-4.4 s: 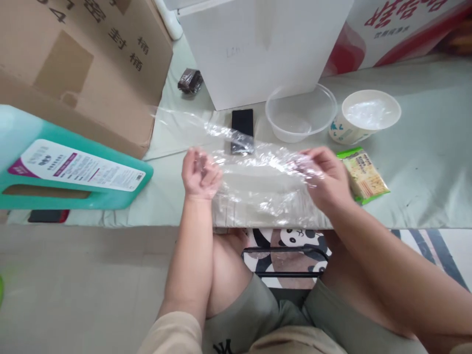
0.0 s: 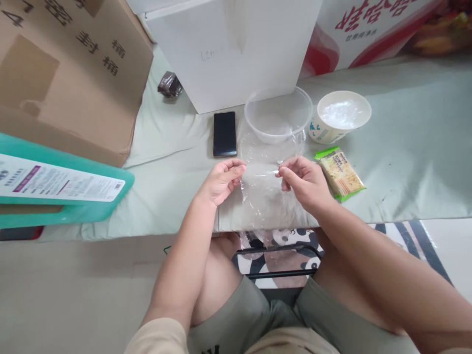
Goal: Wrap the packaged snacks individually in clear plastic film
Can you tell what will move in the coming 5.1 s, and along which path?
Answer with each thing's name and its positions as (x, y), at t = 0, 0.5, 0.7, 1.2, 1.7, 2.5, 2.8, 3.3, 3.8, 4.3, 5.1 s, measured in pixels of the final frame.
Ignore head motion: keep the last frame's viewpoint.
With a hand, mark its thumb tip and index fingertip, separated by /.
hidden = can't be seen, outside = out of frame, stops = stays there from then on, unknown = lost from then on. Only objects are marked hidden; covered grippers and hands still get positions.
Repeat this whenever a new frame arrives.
clear plastic film sheet: (265, 179) (271, 176) (269, 179) (290, 146) (273, 180) (270, 174) (273, 185) (264, 166) (263, 172) (258, 175) (263, 182)
left hand: (250, 168)/(244, 167) (257, 177)/(252, 176) (254, 175)/(240, 177) (238, 159)/(257, 161) (262, 175)/(258, 174) (249, 177)/(249, 182) (241, 177)/(249, 180) (246, 173)/(244, 155) (246, 170)/(244, 166) (243, 174)/(240, 165) (262, 183)/(261, 162)
right hand: (276, 169)/(282, 173) (281, 163)/(288, 167) (281, 163)/(288, 166) (300, 158)/(301, 167) (287, 159)/(290, 156) (287, 174)/(297, 179) (294, 167)/(299, 169) (281, 166)/(290, 143) (277, 170)/(284, 169) (279, 171)/(284, 174) (271, 193)/(267, 195)

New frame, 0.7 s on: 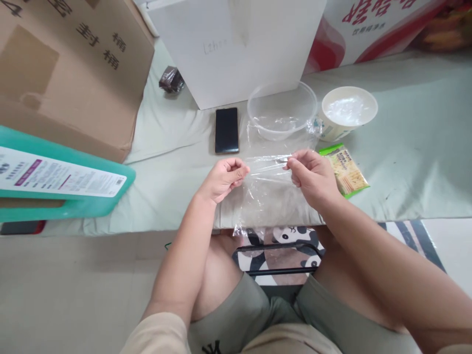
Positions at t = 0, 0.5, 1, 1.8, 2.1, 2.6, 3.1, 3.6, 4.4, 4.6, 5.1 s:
clear plastic film sheet: (271, 175) (294, 141) (276, 176) (272, 170) (275, 182) (266, 162) (266, 168) (260, 171) (265, 179) (266, 178) (264, 173)
left hand: (257, 171)/(242, 174) (241, 154)/(259, 158) (265, 172)/(260, 170) (251, 174)/(251, 178) (243, 174)/(251, 176) (249, 169)/(246, 151) (248, 167)/(246, 162) (245, 170)/(242, 162) (264, 180)/(264, 158) (266, 182)/(267, 157) (259, 179)/(265, 161)
right hand: (284, 159)/(291, 163) (305, 154)/(305, 163) (290, 155)/(293, 152) (290, 170)/(300, 175) (297, 163)/(303, 166) (284, 163)/(293, 139) (280, 167)/(286, 165) (281, 168)/(287, 171) (273, 189)/(269, 192) (271, 186)/(265, 184) (270, 177)/(272, 172)

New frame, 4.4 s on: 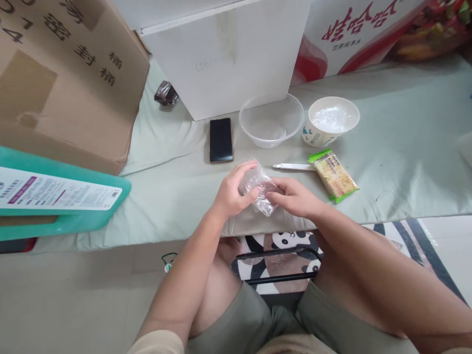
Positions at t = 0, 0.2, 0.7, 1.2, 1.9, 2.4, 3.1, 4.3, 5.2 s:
clear plastic film sheet: (259, 187) (260, 186) (257, 181) (261, 189) (261, 184) (261, 182) (264, 181) (326, 124) (329, 121)
green and yellow cracker packet: (333, 176) (333, 176) (333, 176) (333, 176) (333, 176) (333, 176) (333, 176) (333, 176) (326, 161)
left hand: (258, 188)/(257, 167) (259, 190)/(259, 166) (253, 187)/(259, 170) (263, 187)/(260, 183) (260, 183)/(258, 183) (260, 187)/(259, 181) (265, 178)/(259, 177) (328, 122)/(340, 119) (313, 137)/(287, 157)
right hand: (267, 197)/(263, 199) (264, 194)/(259, 192) (263, 185)/(265, 179) (263, 181)/(270, 175) (262, 182)/(270, 184) (261, 184)/(268, 180) (264, 182)/(266, 182) (289, 205)/(282, 206) (324, 163)/(318, 159)

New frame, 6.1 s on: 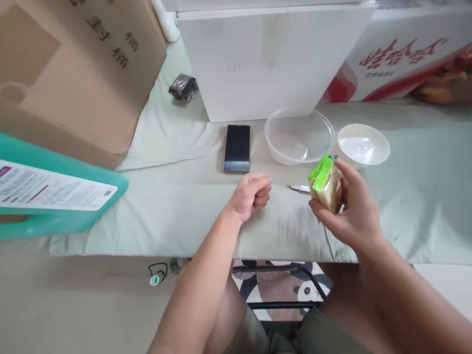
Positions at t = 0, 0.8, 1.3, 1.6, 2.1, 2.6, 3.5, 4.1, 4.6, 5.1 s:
green and yellow cracker packet: (326, 185) (297, 142) stops
dark brown snack in clear film: (183, 88) (183, 88) (183, 88) (178, 89) (173, 120) (274, 210) (301, 200) (298, 199) (297, 201) (299, 206)
white utility knife: (299, 188) (299, 188) (299, 188) (299, 188) (299, 188) (299, 188) (314, 184) stops
left hand: (279, 181)/(252, 190) (229, 160)/(215, 183) (190, 160)/(186, 179) (184, 159)/(181, 179) (169, 154)/(172, 181) (240, 185)/(231, 206) (294, 215)/(298, 200) (294, 211)/(288, 198) (292, 210)/(291, 196) (296, 198)/(288, 190)
right hand: (310, 200)/(331, 157) (250, 124)/(248, 119) (172, 124)/(160, 112) (179, 114)/(168, 96) (186, 142)/(178, 138) (283, 205)/(289, 199) (328, 202)/(326, 187) (332, 203)/(327, 196) stops

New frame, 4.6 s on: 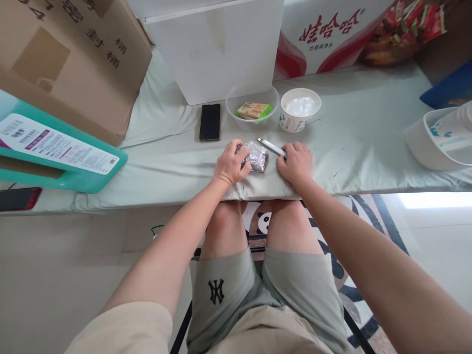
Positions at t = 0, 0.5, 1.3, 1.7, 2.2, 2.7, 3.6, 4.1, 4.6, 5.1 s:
white utility knife: (272, 148) (273, 149) (277, 147) (282, 141) (282, 140) (281, 140) (280, 141) stops
left hand: (250, 164)/(250, 155) (250, 153)/(244, 148) (247, 165)/(251, 155) (240, 163)/(250, 154) (265, 185)/(252, 153) (249, 166)/(255, 152) (254, 163)/(253, 157) (254, 163)/(243, 143) (254, 163)/(255, 151) (255, 163)/(256, 152)

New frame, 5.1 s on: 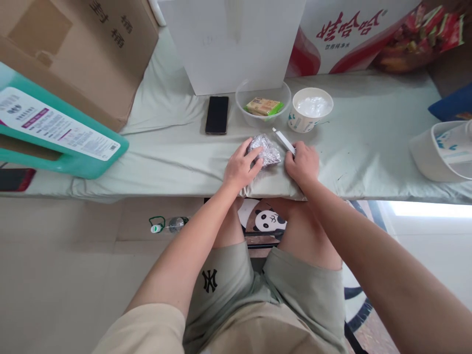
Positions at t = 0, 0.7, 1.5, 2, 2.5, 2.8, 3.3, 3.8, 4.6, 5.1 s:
white utility knife: (285, 142) (296, 138) (280, 162) (275, 164) (299, 195) (316, 159) (309, 142) stops
left hand: (260, 159)/(262, 148) (260, 158)/(259, 148) (261, 158)/(258, 148) (260, 158)/(259, 150) (260, 157)/(258, 151) (262, 167)/(254, 149) (267, 174)/(260, 152) (231, 142)/(228, 148) (223, 139)/(218, 144) (223, 141)/(222, 142)
right hand: (290, 152)/(289, 150) (300, 152)/(295, 148) (273, 164)/(270, 162) (268, 165)/(264, 158) (300, 203)/(295, 195) (310, 172)/(309, 156) (275, 173)/(272, 157) (296, 164)/(311, 145) unknown

